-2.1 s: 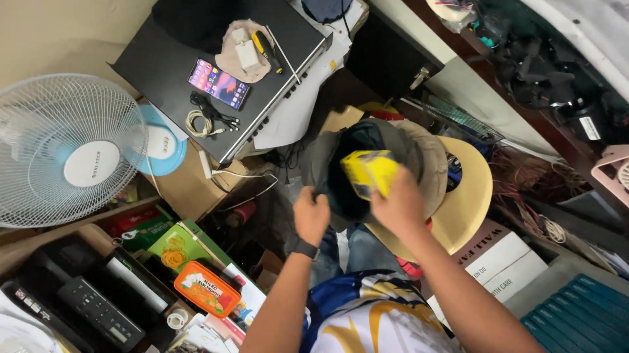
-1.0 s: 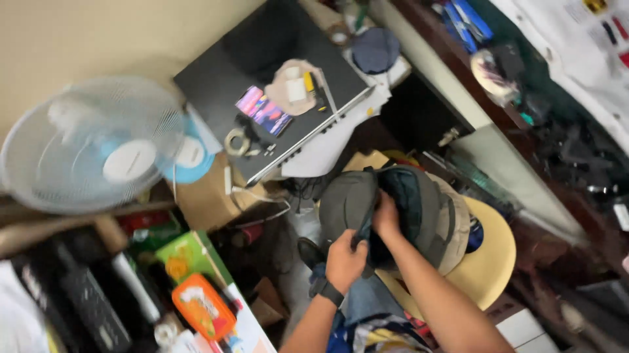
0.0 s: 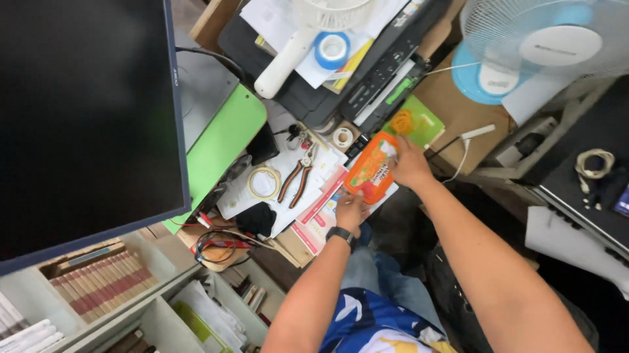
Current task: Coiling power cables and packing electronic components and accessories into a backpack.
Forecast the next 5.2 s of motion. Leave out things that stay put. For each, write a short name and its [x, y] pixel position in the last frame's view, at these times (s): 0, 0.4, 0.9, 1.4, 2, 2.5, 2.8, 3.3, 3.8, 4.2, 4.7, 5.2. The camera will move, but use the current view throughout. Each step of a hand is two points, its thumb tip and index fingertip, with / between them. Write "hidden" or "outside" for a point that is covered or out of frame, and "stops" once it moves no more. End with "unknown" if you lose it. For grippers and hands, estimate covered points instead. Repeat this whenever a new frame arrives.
orange plastic container: [372, 168] [380, 176] [554, 245] outside outside outside [538, 327] hidden hidden hidden hidden hidden
gray backpack: [472, 304] [472, 304] [472, 304] [472, 304] [510, 312] [515, 321] [531, 323] [532, 330] [528, 331] [524, 324] stops
left hand: [362, 189]/[356, 195] [360, 188]/[354, 191] [509, 222]/[502, 215] [561, 310]/[569, 309] outside [555, 309]/[547, 308] [562, 325]/[555, 318] [549, 341]/[544, 336] [542, 342]/[534, 322] [538, 345]/[523, 339] [534, 331]/[525, 333] [550, 287]/[546, 286]
right hand: [391, 162]/[397, 137] [401, 170]/[412, 152] [602, 272]/[616, 271] outside outside outside [533, 335]/[549, 337] [514, 296]/[519, 293] [515, 311]/[520, 306] outside [583, 344]/[554, 342] [521, 288]/[566, 275]

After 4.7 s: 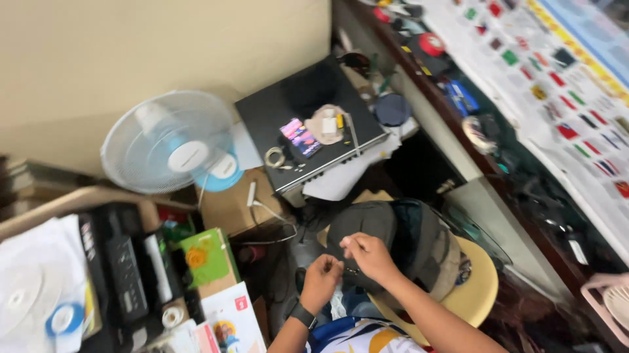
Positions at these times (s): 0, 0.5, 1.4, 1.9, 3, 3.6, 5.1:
orange and black pliers: outside outside outside outside outside outside [281, 297]
left hand: [340, 263]/[338, 270] [281, 258]/[302, 246] [243, 326]/[244, 305] [258, 296]/[256, 276] [287, 282]/[286, 276] outside [240, 331]/[236, 313]
right hand: [348, 240]/[347, 255] [291, 267]/[301, 229] [244, 324]/[230, 297] [267, 279]/[277, 280] [287, 273]/[281, 267] outside [236, 308]/[236, 303]

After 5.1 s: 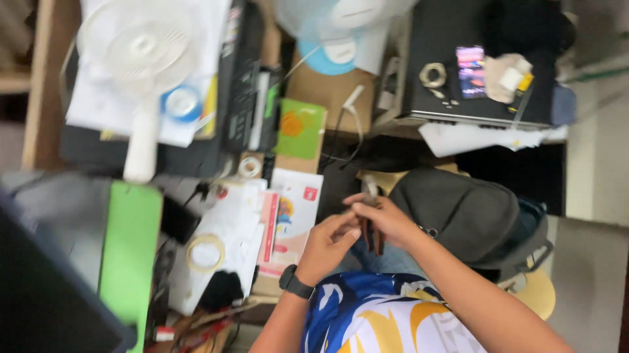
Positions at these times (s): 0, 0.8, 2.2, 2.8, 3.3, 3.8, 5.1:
gray backpack: [467, 221] [467, 221] [495, 218] [453, 223] [455, 219] [459, 221] [465, 216]
orange and black pliers: [371, 218] [511, 105] [523, 199] [465, 240] [449, 232] [407, 219] hidden
yellow and black screwdriver: [523, 86] [523, 86] [558, 170] [487, 224] [479, 219] hidden hidden
thin metal rod: [520, 110] [520, 110] [559, 175] [484, 225] [473, 213] hidden hidden
white charger plug: [511, 78] [511, 78] [511, 78] [511, 78] [511, 78] [511, 78] [525, 65]
left hand: [357, 231]/[356, 212] [493, 132]/[483, 133] [530, 196]/[508, 191] [450, 215]/[441, 208] [429, 193]/[423, 190] [432, 198]/[426, 195] [438, 174]/[436, 179]
right hand: [353, 207]/[346, 201] [524, 112]/[526, 109] [537, 169]/[540, 171] [472, 219]/[475, 223] [469, 215]/[467, 213] [423, 197]/[418, 200] [521, 70]/[535, 55]

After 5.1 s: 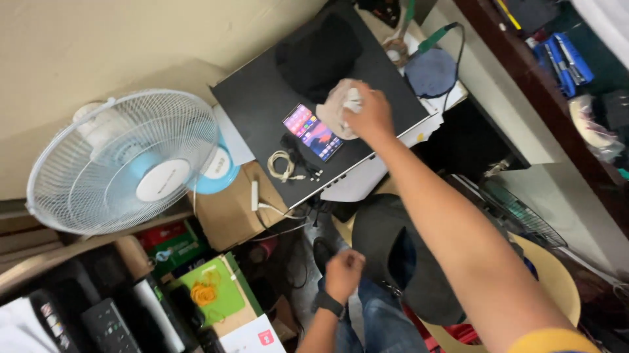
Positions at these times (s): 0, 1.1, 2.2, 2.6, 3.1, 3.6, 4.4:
gray backpack: [408, 257] [408, 257] [408, 257] [425, 244] [435, 243] [430, 249] [432, 253]
white charger plug: [352, 100] [402, 260] hidden hidden hidden hidden hidden
coiled white and black cables: [287, 164] [295, 183] [435, 279] [451, 268] [435, 265] [390, 253] hidden
left hand: [356, 253]/[359, 256] [305, 203]/[293, 186] [396, 273]/[406, 263] [416, 257]/[403, 246] [390, 251]/[387, 247] [380, 244]/[379, 239] [369, 262]/[373, 255]
right hand: [349, 113]/[352, 86] [398, 261]/[406, 245] [435, 266]/[431, 272] [447, 266]/[448, 269] [437, 270]/[436, 265] [390, 258]/[394, 256] [406, 304]/[402, 290]

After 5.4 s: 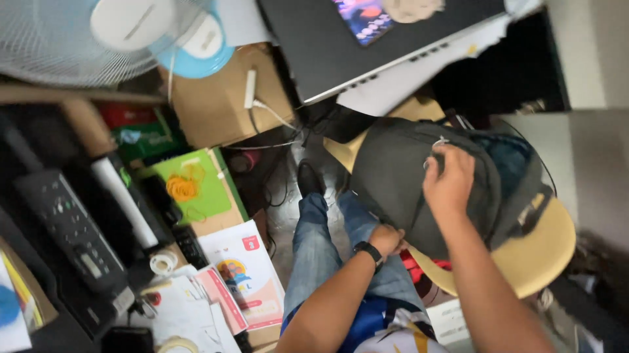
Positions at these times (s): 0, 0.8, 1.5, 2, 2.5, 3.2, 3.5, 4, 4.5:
gray backpack: [432, 186] [413, 170] stops
black power adapter with cord: hidden hidden hidden [314, 203] outside outside outside outside outside
left hand: [405, 227]/[405, 235] [302, 196]/[302, 192] [316, 204]/[317, 200] [310, 237]/[298, 226] outside outside unknown
right hand: [428, 159]/[430, 153] [294, 126]/[297, 121] [301, 140]/[303, 145] [324, 221]/[322, 228] outside outside [293, 292]/[305, 285] unknown

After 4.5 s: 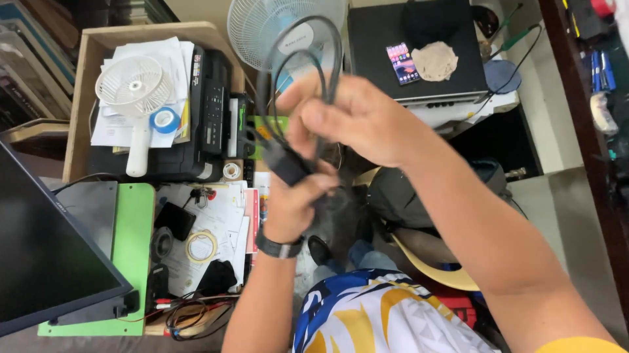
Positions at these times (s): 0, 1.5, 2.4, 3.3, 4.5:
black power adapter with cord: [292, 169] [152, 159] [275, 153] [342, 130] [250, 171]
left hand: [328, 182]/[311, 159] [194, 120]/[188, 102] [300, 153]/[292, 155] [360, 147]/[351, 148] [267, 165]/[256, 158]
right hand: [310, 110]/[293, 104] [311, 152]/[303, 144] [512, 107]/[506, 102] [429, 128]/[424, 128] [386, 187]/[381, 190]

